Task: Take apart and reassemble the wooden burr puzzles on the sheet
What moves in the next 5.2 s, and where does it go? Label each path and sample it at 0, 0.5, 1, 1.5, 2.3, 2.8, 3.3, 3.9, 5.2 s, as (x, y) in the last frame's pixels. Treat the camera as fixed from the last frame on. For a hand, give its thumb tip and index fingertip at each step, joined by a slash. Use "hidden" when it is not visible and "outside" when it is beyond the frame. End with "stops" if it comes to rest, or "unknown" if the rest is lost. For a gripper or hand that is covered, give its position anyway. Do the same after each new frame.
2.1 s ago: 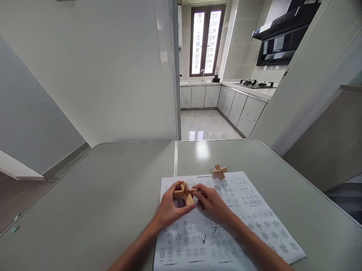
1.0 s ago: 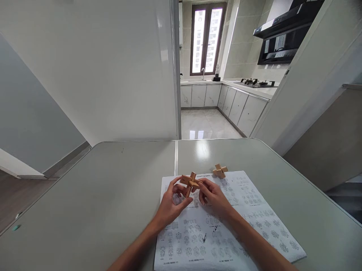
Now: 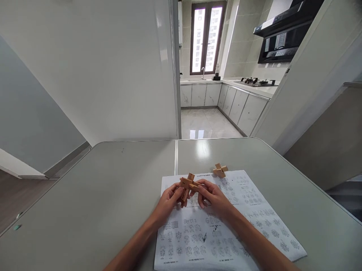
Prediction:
dark wooden burr puzzle of flat slats: (188, 185) (179, 182) (179, 181) (182, 184) (183, 184) (187, 185) (189, 184) stops
dark slotted wooden slat: hidden (191, 187) (193, 177) (191, 191) (192, 194) (192, 194) (192, 194) (192, 194) hidden
left hand: (185, 187)/(189, 189) (179, 182)/(182, 190) (179, 182)/(181, 189) (182, 185)/(184, 191) (183, 185)/(185, 189) (187, 188)/(189, 194) (189, 189)/(188, 196) (188, 190)/(187, 197) (192, 193)/(187, 206)
right hand: (197, 186)/(192, 188) (199, 188)/(194, 191) (202, 178)/(200, 182) (195, 187)/(192, 187) (194, 191)/(191, 184) (195, 191)/(190, 187) (197, 187)/(193, 184) (197, 188)/(192, 184) (201, 184)/(196, 176)

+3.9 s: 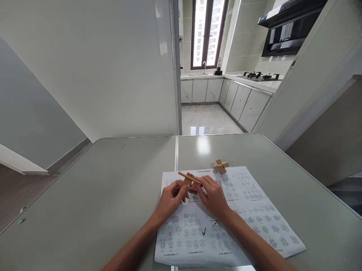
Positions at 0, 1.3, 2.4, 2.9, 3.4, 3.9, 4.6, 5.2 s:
dark wooden burr puzzle of flat slats: (189, 181) (193, 181) (197, 184) (197, 187) (195, 187) (194, 189) (199, 193) (190, 184)
left hand: (188, 186)/(187, 193) (192, 189)/(187, 202) (185, 189)/(182, 193) (184, 187)/(179, 187) (184, 188)/(179, 186) (183, 188)/(179, 185) (195, 204)/(197, 183) (186, 191)/(185, 175)
right hand: (197, 184)/(192, 180) (200, 180)/(196, 172) (199, 180)/(196, 180) (199, 181)/(194, 180) (198, 182)/(193, 179) (197, 183)/(191, 180) (199, 181)/(194, 177) (201, 179)/(196, 175)

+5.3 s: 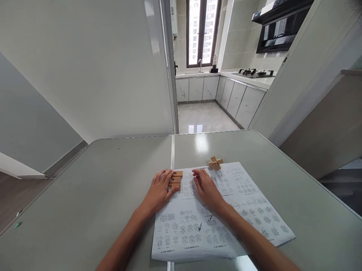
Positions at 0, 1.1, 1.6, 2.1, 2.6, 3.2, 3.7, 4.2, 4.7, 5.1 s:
dark wooden burr puzzle of flat slats: (176, 181) (172, 179) (163, 178) stops
light wooden burr puzzle of notched blocks: (215, 163) (214, 164) (202, 166) (185, 181) (179, 184) (180, 188) stops
left hand: (178, 187)/(176, 172) (173, 186)/(175, 172) (174, 185)/(177, 174) (178, 185)/(178, 174) (180, 187)/(181, 179) (183, 198)/(180, 178) (185, 199)/(180, 179) (183, 198)/(179, 179) (186, 202)/(182, 182) (183, 199)/(180, 179)
right hand: (196, 177)/(191, 173) (207, 168)/(212, 160) (200, 170)/(202, 167) (192, 179)/(192, 184) (186, 188)/(184, 183) (186, 188)/(183, 191) (189, 192)/(186, 193) (186, 191)/(186, 198) (187, 193)/(185, 191) (186, 194)/(181, 183)

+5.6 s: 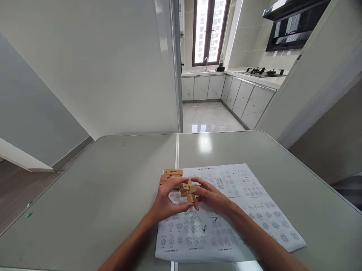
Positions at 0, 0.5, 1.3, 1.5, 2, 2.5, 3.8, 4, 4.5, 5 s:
light wooden burr puzzle of notched blocks: (189, 190) (190, 188) (189, 183) (196, 179) (191, 183) (188, 183) (189, 188) stops
light notched wooden piece: hidden hidden hidden (182, 176) (181, 175) (185, 180) (189, 197) (189, 200) stops
light notched wooden piece: hidden hidden hidden hidden hidden hidden (205, 166) (201, 168) (196, 172) (194, 186)
left hand: (191, 204)/(190, 180) (192, 203)/(191, 179) (183, 183)/(182, 182) (177, 177)/(176, 176) (176, 175)/(176, 175) (183, 181)/(183, 180) (187, 187)/(185, 194) (185, 187)/(184, 195) (184, 190)/(184, 194) (183, 191)/(185, 190)
right hand: (195, 188)/(186, 182) (193, 192)/(187, 182) (189, 193)/(191, 179) (192, 186)/(194, 175) (191, 192)/(190, 178) (189, 194)/(186, 188) (203, 173)/(204, 177) (200, 175)/(201, 178) (197, 179)/(197, 182) (198, 189)/(199, 191)

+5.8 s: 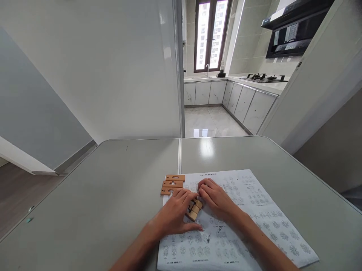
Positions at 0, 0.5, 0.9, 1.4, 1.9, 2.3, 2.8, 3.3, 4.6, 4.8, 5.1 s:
light wooden burr puzzle of notched blocks: (195, 209) (179, 189) (176, 185) (170, 187) stops
left hand: (204, 233)/(202, 198) (188, 195)/(180, 180) (184, 189)/(177, 178) (199, 217)/(193, 221) (198, 216)/(193, 221) (197, 214)/(193, 220) (194, 211)/(189, 217) (190, 219)/(187, 230) (189, 225)/(186, 234) stops
right hand: (202, 189)/(200, 197) (200, 189)/(199, 196) (200, 190)/(199, 196) (199, 191)/(202, 199) (197, 192)/(203, 201) stops

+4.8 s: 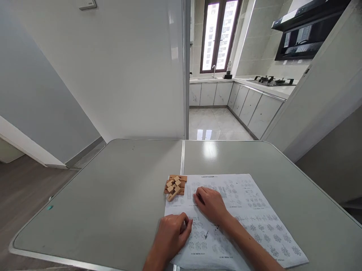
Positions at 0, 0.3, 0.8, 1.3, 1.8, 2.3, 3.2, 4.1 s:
dark wooden burr puzzle of flat slats: (178, 184) (178, 184) (178, 184) (178, 184) (180, 183) (187, 191) (200, 203) (200, 200)
left hand: (190, 220)/(187, 228) (190, 221)/(187, 228) (190, 220)/(187, 228) (197, 212)/(195, 196) (193, 198)/(192, 186) (191, 197)/(192, 188) (194, 200)/(197, 193) (196, 191)/(197, 194)
right hand: (197, 194)/(199, 200) (197, 193)/(199, 200) (197, 194)/(199, 199) (192, 194)/(190, 193) (182, 193)/(178, 179) (188, 197)/(185, 184) (209, 212)/(202, 202) (211, 212)/(208, 205)

